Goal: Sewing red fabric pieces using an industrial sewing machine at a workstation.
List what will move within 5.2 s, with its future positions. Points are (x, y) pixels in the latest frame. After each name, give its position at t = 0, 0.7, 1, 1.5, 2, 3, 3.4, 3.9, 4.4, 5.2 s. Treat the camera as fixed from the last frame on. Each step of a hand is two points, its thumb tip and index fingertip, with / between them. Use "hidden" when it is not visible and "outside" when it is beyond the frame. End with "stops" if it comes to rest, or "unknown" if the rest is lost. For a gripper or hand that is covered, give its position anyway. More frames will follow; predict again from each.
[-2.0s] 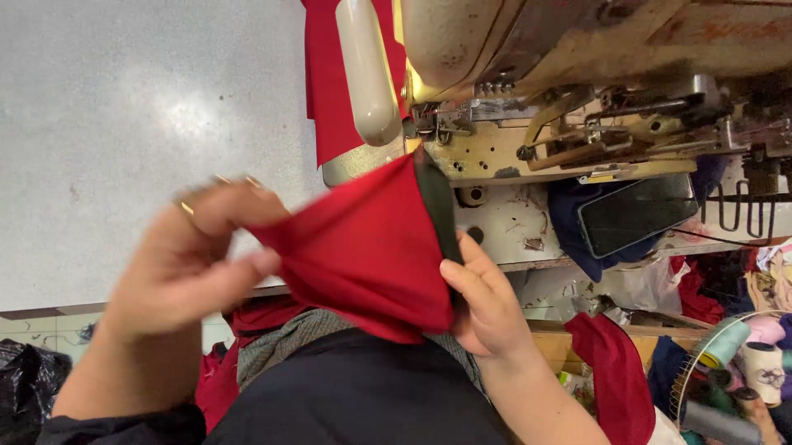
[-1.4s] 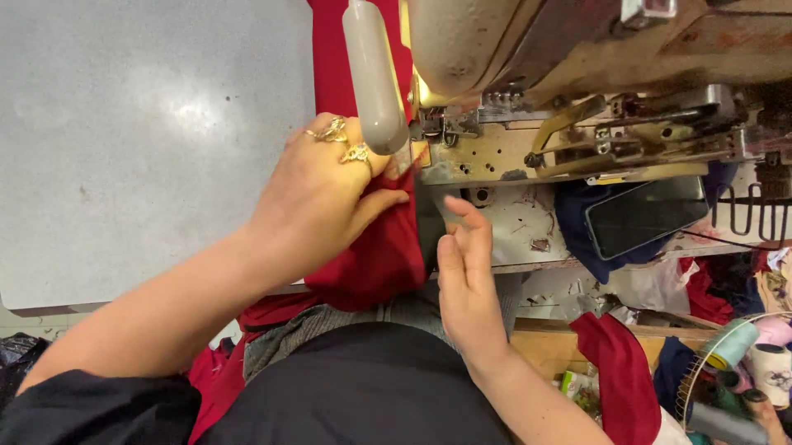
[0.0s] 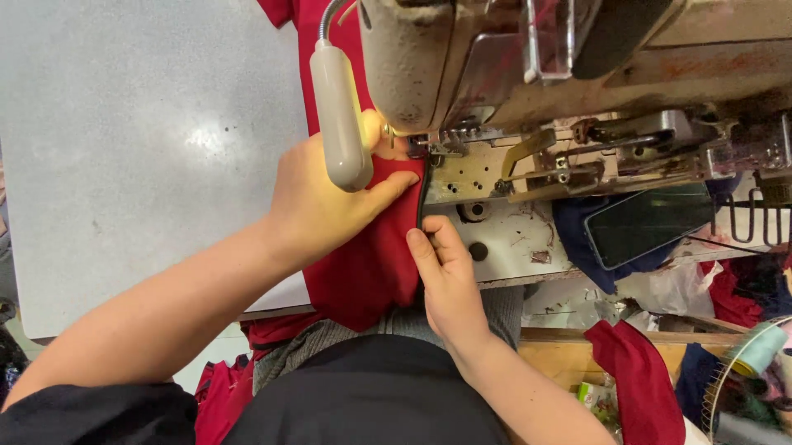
red fabric piece with black trim: (369, 253) (400, 262) (402, 267) (403, 234) (380, 218) (396, 209) (385, 184) (380, 151) (306, 87) (312, 81)
red fabric piece with black trim: hidden hidden hidden hidden hidden hidden hidden hidden (424, 298) (429, 252)
left hand: (404, 172)/(378, 152) (425, 195)/(415, 155) (428, 224)/(419, 168) (416, 280)/(390, 188) (356, 135)/(365, 58) (380, 172)/(387, 106) (365, 102)/(376, 37) (413, 243)/(398, 185) (396, 185)/(392, 117) outside
right hand: (415, 231)/(414, 242) (434, 224)/(423, 227) (434, 224)/(429, 229) (440, 294)/(427, 283) (421, 242)/(415, 259) (428, 275)/(416, 271) (418, 225)/(398, 217) (428, 263)/(430, 255) (429, 226)/(419, 204) (432, 272)/(468, 257)

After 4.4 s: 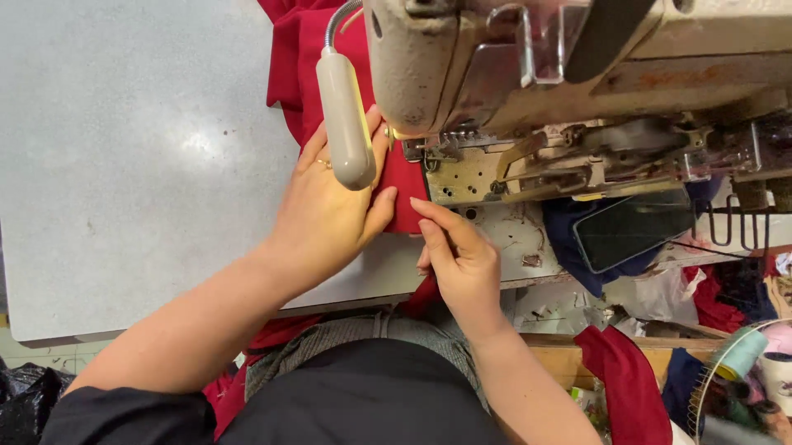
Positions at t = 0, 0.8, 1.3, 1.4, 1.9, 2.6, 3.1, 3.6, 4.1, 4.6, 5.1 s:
red fabric piece with black trim: (309, 93) (313, 88) (303, 76) stops
red fabric piece with black trim: (421, 297) (425, 254) (407, 261) (413, 253) (402, 310) (387, 269) (382, 258) (389, 257) (387, 256) (383, 251) (381, 246)
left hand: (394, 188)/(391, 123) outside (388, 328)/(373, 242) (395, 320)/(382, 259) (316, 293)/(335, 303) (420, 237)/(395, 183) (372, 202)/(378, 194) (408, 194)/(367, 195) (408, 200)/(399, 188) (419, 185)/(404, 201) (415, 175)/(399, 166)
right hand: (426, 228)/(416, 207) (427, 274)/(462, 260) (409, 285)/(429, 269) (402, 291)/(429, 274) (492, 288)/(475, 272) (431, 235)/(397, 223) (446, 245)/(441, 231) (444, 233)/(427, 220) (432, 248)/(408, 242) (425, 250)/(409, 247) (423, 235)/(432, 269)

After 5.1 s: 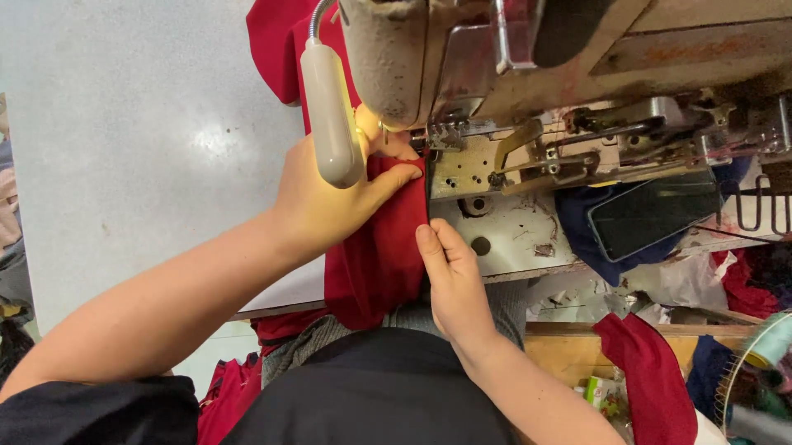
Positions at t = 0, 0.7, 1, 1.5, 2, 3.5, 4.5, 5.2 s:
red fabric piece with black trim: (377, 241) (405, 260) (402, 254) (406, 261) (404, 236) (408, 224) (369, 215) (394, 206)
left hand: (410, 167)/(394, 158) (388, 211)/(415, 171) (417, 212)/(411, 157) (431, 207)/(409, 148) (429, 256)/(414, 192) (412, 252)/(385, 183) (350, 124)/(364, 67) (377, 195)/(379, 131)
right hand: (423, 228)/(434, 263) (418, 234)/(414, 249) (424, 223)/(426, 250) (431, 217)/(416, 228) (428, 222)/(426, 240) (429, 265)/(424, 260) (421, 236)/(412, 221) (436, 267)/(438, 294)

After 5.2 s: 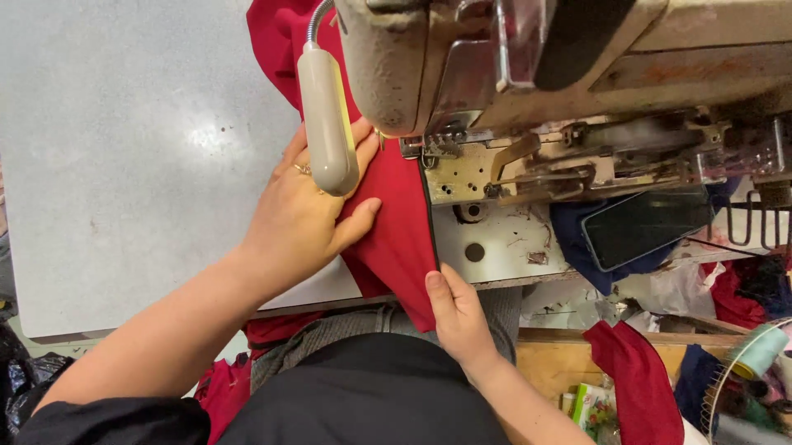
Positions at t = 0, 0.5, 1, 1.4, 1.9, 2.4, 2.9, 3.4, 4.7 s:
red fabric piece with black trim: (390, 210) (377, 196) (372, 159) (302, 93) (318, 69) (294, 61) stops
red fabric piece with black trim: hidden hidden hidden (428, 298) (420, 255) (438, 253) (408, 278) (339, 246) (372, 248)
left hand: (373, 199)/(377, 135) (345, 110)/(372, 61) (410, 249)/(390, 185) (393, 191)/(384, 118) (350, 65)/outside (228, 148)/(260, 164) (388, 302)/(374, 335) (290, 192)/(290, 145) (415, 183)/(396, 191)
right hand: (430, 272)/(432, 299) (415, 232)/(412, 224) (430, 267)/(434, 251) (425, 225)/(413, 206) (439, 240)/(441, 223) (455, 276)/(471, 276) (456, 251)/(432, 259) (411, 240)/(401, 245) (403, 249)/(410, 238)

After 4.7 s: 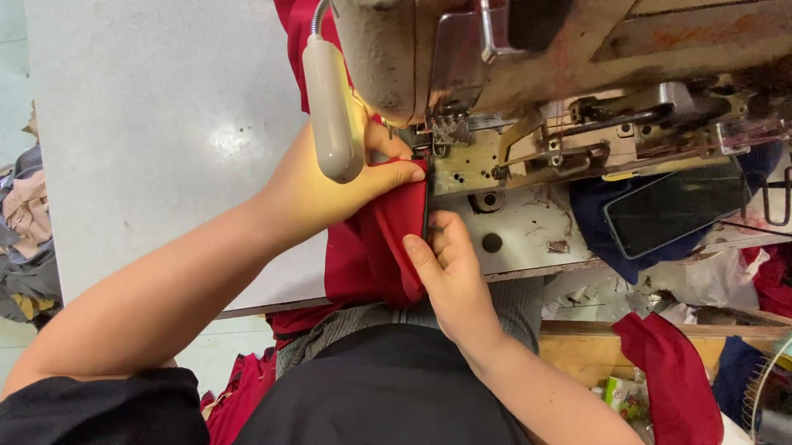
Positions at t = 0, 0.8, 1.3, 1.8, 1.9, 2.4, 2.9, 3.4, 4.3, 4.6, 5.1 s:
red fabric piece with black trim: (381, 235) (391, 243) (417, 245) (419, 227) (412, 215) (417, 229) (408, 220) (394, 217) (379, 203) (409, 206) (404, 192)
left hand: (421, 167)/(403, 176) (423, 164)/(396, 171) (435, 209)/(426, 150) (451, 227)/(426, 155) (452, 245)/(429, 175) (428, 270)/(408, 179) (407, 257)/(401, 171) (384, 185)/(389, 143) (351, 128)/(353, 98) (422, 248)/(401, 178) (388, 184)/(387, 120)
right hand: (414, 237)/(421, 226) (433, 231)/(444, 265) (439, 218)/(427, 249) (443, 217)/(443, 251) (442, 218)/(445, 250) (452, 261)/(437, 259) (452, 254)/(438, 263) (435, 231)/(442, 258) (424, 222)/(420, 216) (445, 275)/(443, 274) (447, 243)/(447, 275)

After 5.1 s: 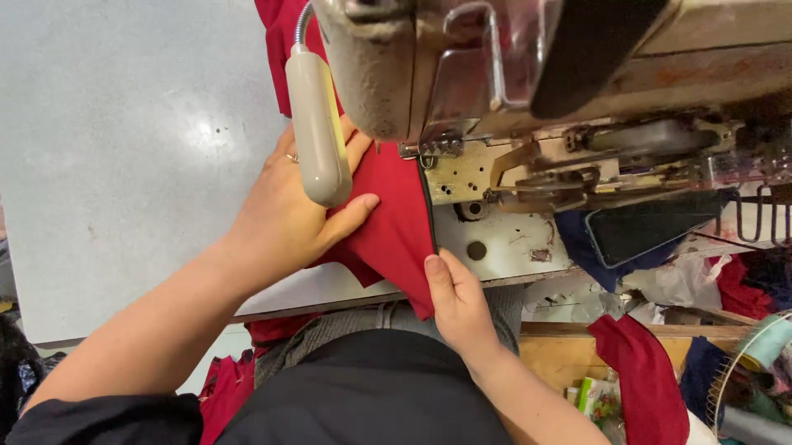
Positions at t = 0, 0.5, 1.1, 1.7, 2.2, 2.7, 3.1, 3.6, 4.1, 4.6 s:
red fabric piece with black trim: (390, 204) (370, 153) (289, 106) (302, 75) (307, 87) stops
red fabric piece with black trim: hidden hidden (417, 293) (417, 293) (426, 262) (381, 280) (311, 281) (365, 289) (359, 262) (373, 273)
left hand: (374, 198)/(374, 132) (382, 214)/(385, 173) (394, 214)/(375, 141) (358, 97)/(319, 22) (172, 62)/(183, 40) (393, 331)/(416, 311) (219, 204)/(296, 200) (333, 346)/(340, 357) (328, 215)/(311, 174) (399, 217)/(376, 186)
right hand: (433, 255)/(433, 287) (418, 257)/(429, 241) (425, 242)/(418, 218) (429, 228)/(423, 201) (450, 277)/(461, 285) (458, 320)/(448, 252) (522, 365)/(506, 385) (446, 285)/(408, 230) (413, 252)/(398, 239) (457, 218)/(472, 216)

